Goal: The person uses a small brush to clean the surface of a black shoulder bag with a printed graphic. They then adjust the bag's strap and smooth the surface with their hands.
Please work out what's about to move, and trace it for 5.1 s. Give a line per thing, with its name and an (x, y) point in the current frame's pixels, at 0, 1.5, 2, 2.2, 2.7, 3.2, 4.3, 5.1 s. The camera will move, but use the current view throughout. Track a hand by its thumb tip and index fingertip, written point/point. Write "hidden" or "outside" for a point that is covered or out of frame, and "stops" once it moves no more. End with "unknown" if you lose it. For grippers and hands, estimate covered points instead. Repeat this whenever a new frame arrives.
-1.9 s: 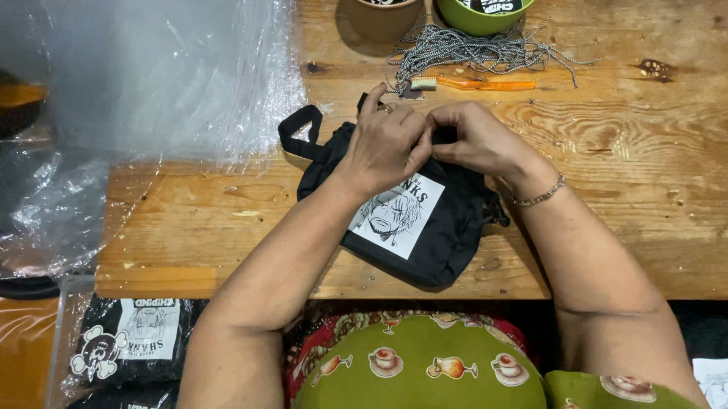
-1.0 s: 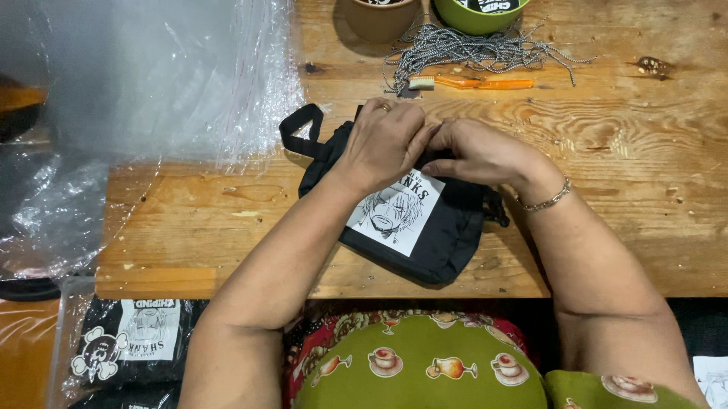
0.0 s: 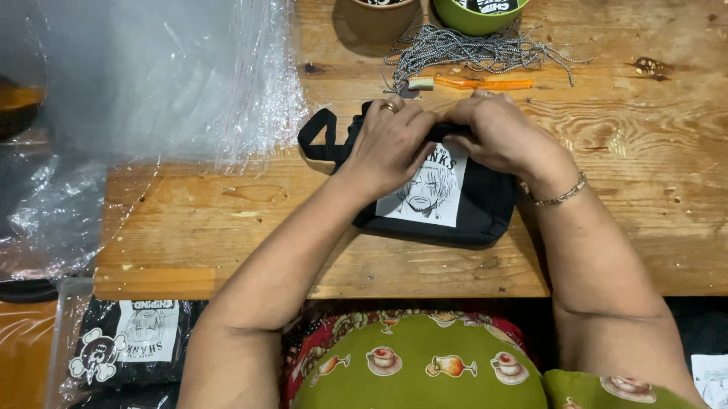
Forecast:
left hand: (432, 146)/(434, 125) (430, 135)/(405, 89) (432, 145)/(397, 77) (431, 143)/(401, 96) (428, 141)/(399, 110) (428, 137)/(412, 101) (422, 132)/(410, 112) (416, 124)/(402, 115)
right hand: (451, 138)/(443, 132) (440, 137)/(442, 125) (437, 143)/(436, 129) (435, 143)/(437, 130) (437, 141)/(437, 127) (435, 140)/(430, 98) (428, 136)/(436, 127) (420, 133)/(422, 117)

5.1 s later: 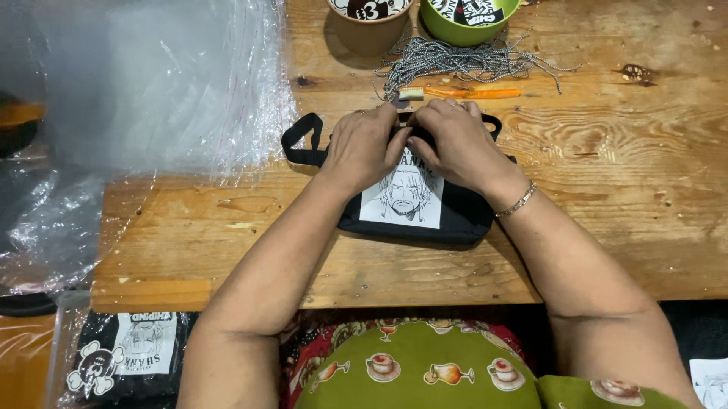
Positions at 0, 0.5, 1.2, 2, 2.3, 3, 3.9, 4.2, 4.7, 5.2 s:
black shoulder bag with white printed graphic: (408, 183) (410, 185) (414, 195) (410, 183) (413, 182) (419, 190) (423, 188) (422, 184) (424, 183) (428, 185)
left hand: (406, 134)/(392, 126) (411, 140)/(400, 115) (414, 161)/(423, 116) (413, 144)/(387, 121) (389, 131)/(348, 123) (364, 132)/(359, 125) (397, 141)/(384, 147) (394, 146)/(385, 138) (391, 144)/(388, 115) (390, 148)/(390, 123)
right hand: (411, 143)/(412, 127) (409, 146)/(399, 121) (433, 153)/(428, 134) (456, 156)/(456, 122) (458, 148)/(455, 119) (426, 166)/(427, 130) (428, 149)/(436, 136) stops

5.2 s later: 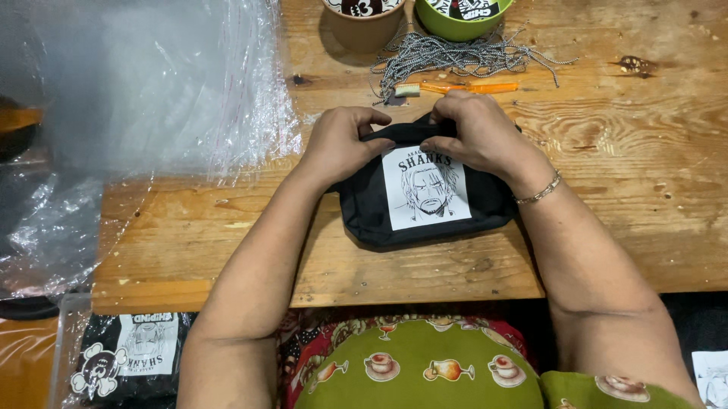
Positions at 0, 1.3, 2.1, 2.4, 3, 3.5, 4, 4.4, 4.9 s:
left hand: (387, 145)/(386, 120) (389, 133)/(385, 91) (411, 153)/(431, 112) (424, 145)/(426, 116) (429, 145)/(427, 116) (432, 141)/(419, 117) (448, 136)/(422, 100) (428, 139)/(419, 119) (417, 128)/(420, 110)
right hand: (427, 144)/(434, 127) (430, 140)/(440, 101) (462, 134)/(453, 104) (447, 132)/(441, 95) (476, 130)/(486, 124) (452, 107)/(463, 115) (449, 96)/(442, 86) (441, 125)/(432, 111) (432, 115)/(424, 95)

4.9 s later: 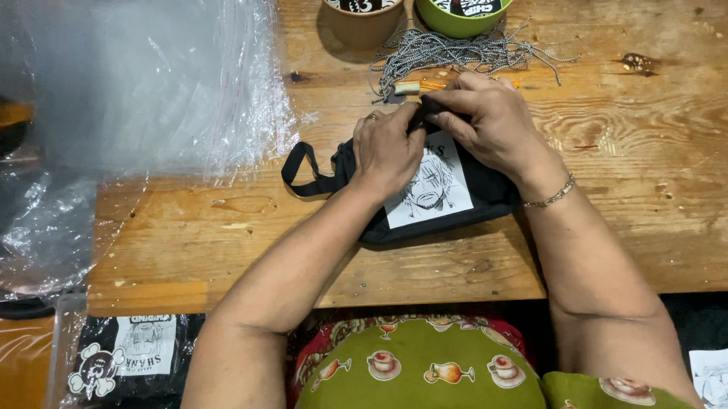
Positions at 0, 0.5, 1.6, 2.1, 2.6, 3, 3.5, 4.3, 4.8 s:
black shoulder bag with white printed graphic: (428, 175) (429, 174) (429, 185) (429, 185) (430, 190) stops
left hand: (416, 127)/(419, 108) (410, 129)/(407, 112) (427, 136)/(415, 142) (428, 148)/(414, 90) (422, 133)/(422, 118) (440, 134)/(420, 150) (418, 139)/(412, 111) (415, 137)/(405, 103) (417, 135)/(415, 103)
right hand: (432, 114)/(424, 94) (458, 125)/(460, 100) (457, 123)/(445, 104) (439, 123)/(432, 110) (428, 147)/(427, 146) (429, 148)/(438, 158) (420, 148)/(418, 133) (416, 149)/(418, 135) (420, 149)/(420, 142)

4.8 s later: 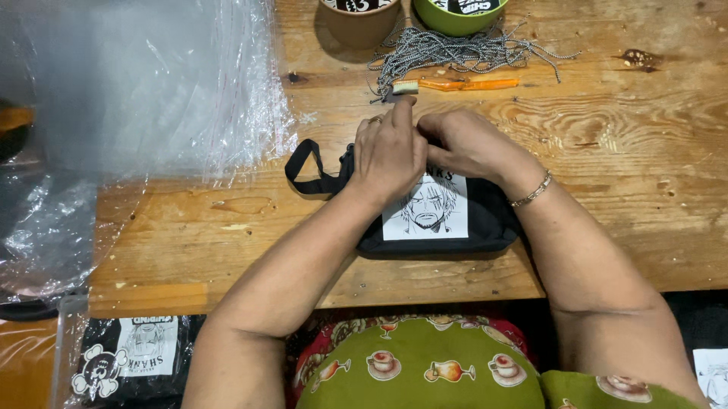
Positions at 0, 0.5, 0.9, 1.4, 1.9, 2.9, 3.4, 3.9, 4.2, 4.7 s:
black shoulder bag with white printed graphic: (429, 194) (414, 173) (417, 172) (421, 180) (423, 180) (423, 177) stops
left hand: (415, 135)/(413, 102) (435, 147)/(424, 107) (439, 158)/(424, 97) (451, 165)/(422, 103) (454, 167)/(428, 104) (451, 160)/(438, 108) (451, 160)/(438, 113) (449, 156)/(435, 109) stops
right hand: (418, 148)/(418, 141) (425, 122)/(429, 118) (418, 126)/(414, 107) (419, 130)/(416, 112) (431, 134)/(431, 114) (473, 140)/(470, 131) (454, 139)/(459, 138) (460, 133)/(454, 120) stops

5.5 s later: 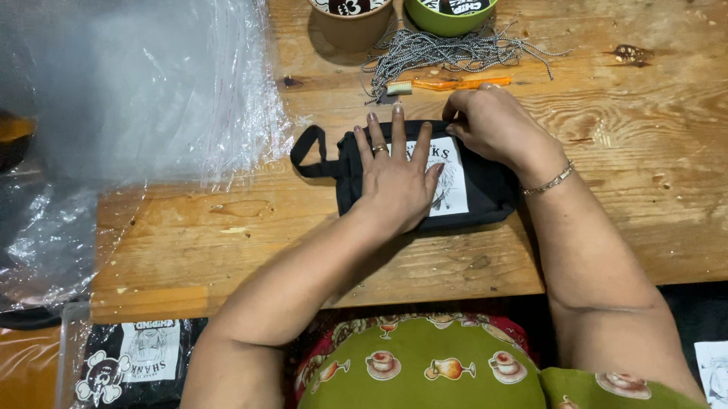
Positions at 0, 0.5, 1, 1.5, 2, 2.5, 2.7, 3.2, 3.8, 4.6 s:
left hand: (441, 166)/(426, 125) (446, 170)/(436, 130) (446, 172)/(441, 131) (442, 178)/(443, 123) (442, 172)/(434, 124) (450, 174)/(440, 124) (448, 177)/(444, 130) (449, 177)/(446, 132) (445, 174)/(425, 124) (457, 196)/(430, 126)
right hand: (449, 128)/(446, 118) (449, 132)/(447, 115) (405, 137)/(429, 98) (380, 158)/(414, 108) (418, 151)/(450, 103) (430, 141)/(459, 97) (415, 152)/(442, 103) (422, 148)/(454, 102) (426, 143)/(457, 100) (428, 140)/(457, 93)

